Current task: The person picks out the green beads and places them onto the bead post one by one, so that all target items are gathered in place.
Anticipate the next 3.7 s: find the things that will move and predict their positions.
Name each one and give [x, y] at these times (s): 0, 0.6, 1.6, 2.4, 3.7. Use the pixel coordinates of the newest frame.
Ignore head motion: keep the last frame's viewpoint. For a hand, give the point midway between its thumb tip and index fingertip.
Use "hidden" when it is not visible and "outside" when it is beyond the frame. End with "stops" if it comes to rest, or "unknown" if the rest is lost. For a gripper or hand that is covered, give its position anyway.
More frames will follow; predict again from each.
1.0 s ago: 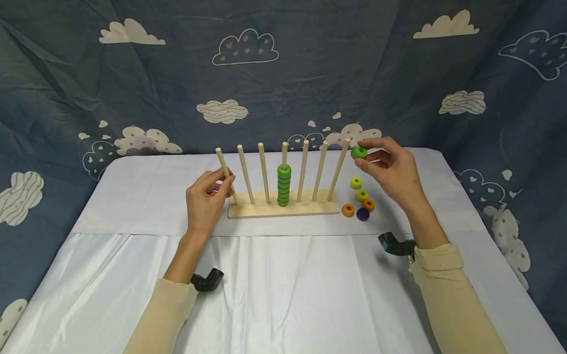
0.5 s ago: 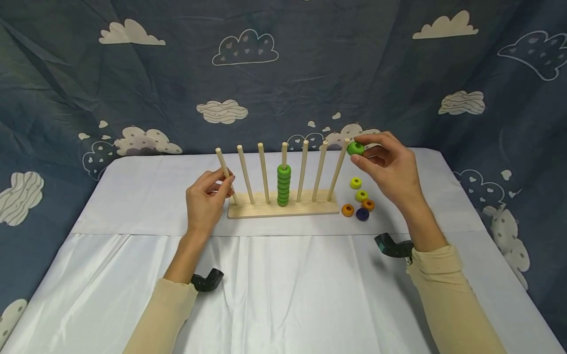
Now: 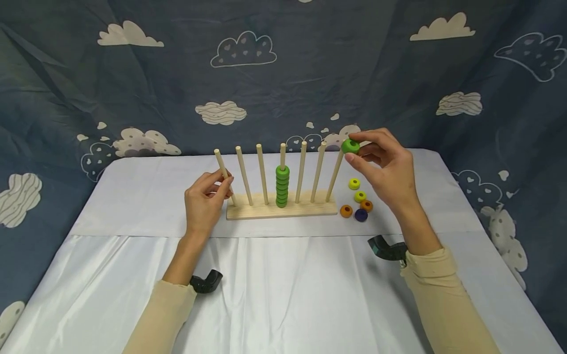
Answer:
green wooden bead: [350, 147] [329, 145] [301, 147] [287, 143] [282, 164]
right hand: [357, 147] [337, 149] [310, 151] [296, 148] [310, 152]

